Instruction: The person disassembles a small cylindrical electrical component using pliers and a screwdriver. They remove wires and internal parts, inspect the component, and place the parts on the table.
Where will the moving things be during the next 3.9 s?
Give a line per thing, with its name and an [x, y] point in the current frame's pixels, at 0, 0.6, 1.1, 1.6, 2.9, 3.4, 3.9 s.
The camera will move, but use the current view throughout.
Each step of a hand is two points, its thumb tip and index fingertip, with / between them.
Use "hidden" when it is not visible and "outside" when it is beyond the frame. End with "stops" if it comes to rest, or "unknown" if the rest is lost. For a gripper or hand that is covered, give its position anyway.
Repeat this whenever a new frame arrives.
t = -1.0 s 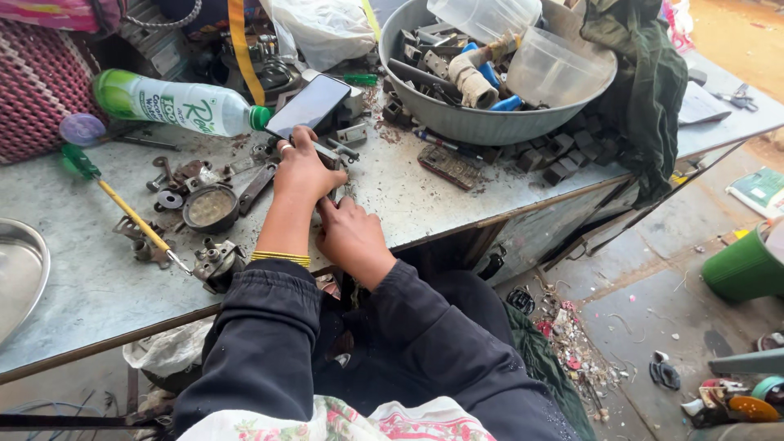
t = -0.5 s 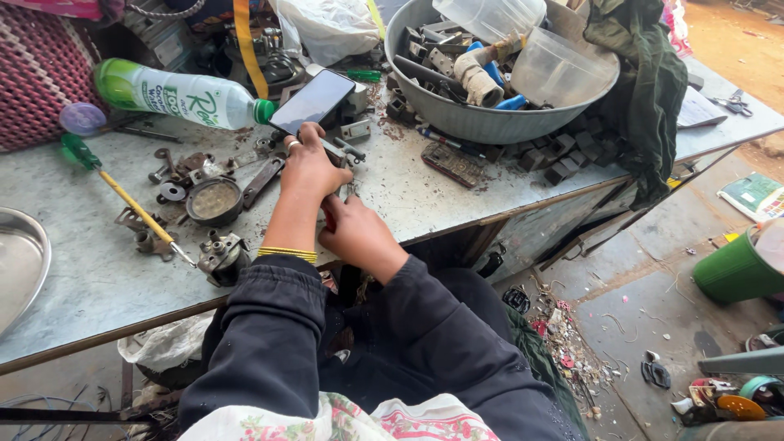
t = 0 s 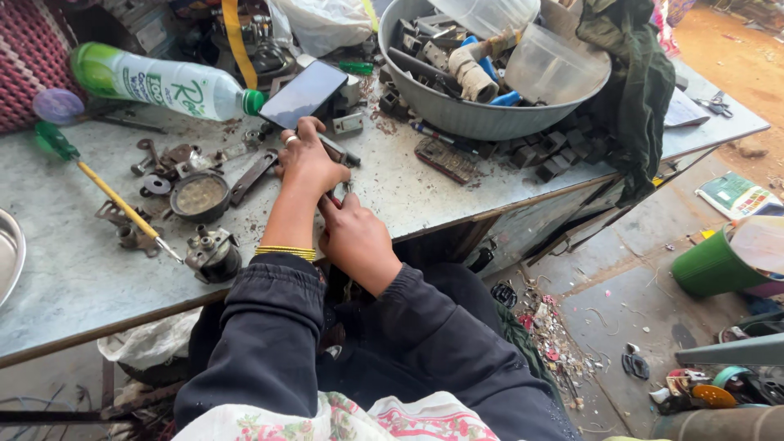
red-handled pliers: [332, 202] [332, 212] [331, 221] [338, 220] [387, 301] [379, 320] [383, 316]
square metal component with bracket and wires: [333, 151] [332, 148] [333, 148] [336, 150] [267, 135] [288, 145] [284, 146]
left hand: [348, 179]/[315, 126] [347, 175]/[314, 127] [345, 177]/[316, 128] [348, 177]/[318, 128] [293, 145]/[246, 107] [304, 158]/[265, 106] [284, 159]/[254, 125]
right hand: [329, 233]/[322, 201] [326, 237]/[326, 199] [327, 244]/[323, 195] [331, 245]/[331, 194] [386, 337]/[373, 282] [377, 349]/[364, 291] [378, 346]/[368, 287]

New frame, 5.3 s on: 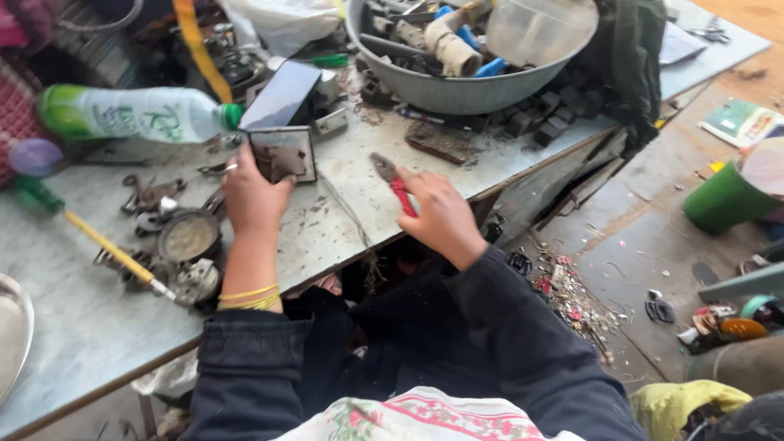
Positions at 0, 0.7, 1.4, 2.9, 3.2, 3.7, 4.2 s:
red-handled pliers: [399, 191] [415, 174] stops
square metal component with bracket and wires: [282, 154] [286, 157] [300, 155] [322, 151] [330, 147] [312, 152] [313, 148]
left hand: [292, 180]/[244, 145] [304, 178]/[255, 152] [308, 180]/[267, 146] [320, 193]/[302, 176] [313, 194]/[299, 176] [319, 193]/[278, 174] [302, 173]/[306, 148]
right hand: [401, 213]/[397, 166] [306, 165]/[314, 119] [324, 149]/[323, 128] [341, 114]/[338, 104] [348, 122]/[340, 110] [324, 134]/[331, 115] [321, 138]/[332, 117]

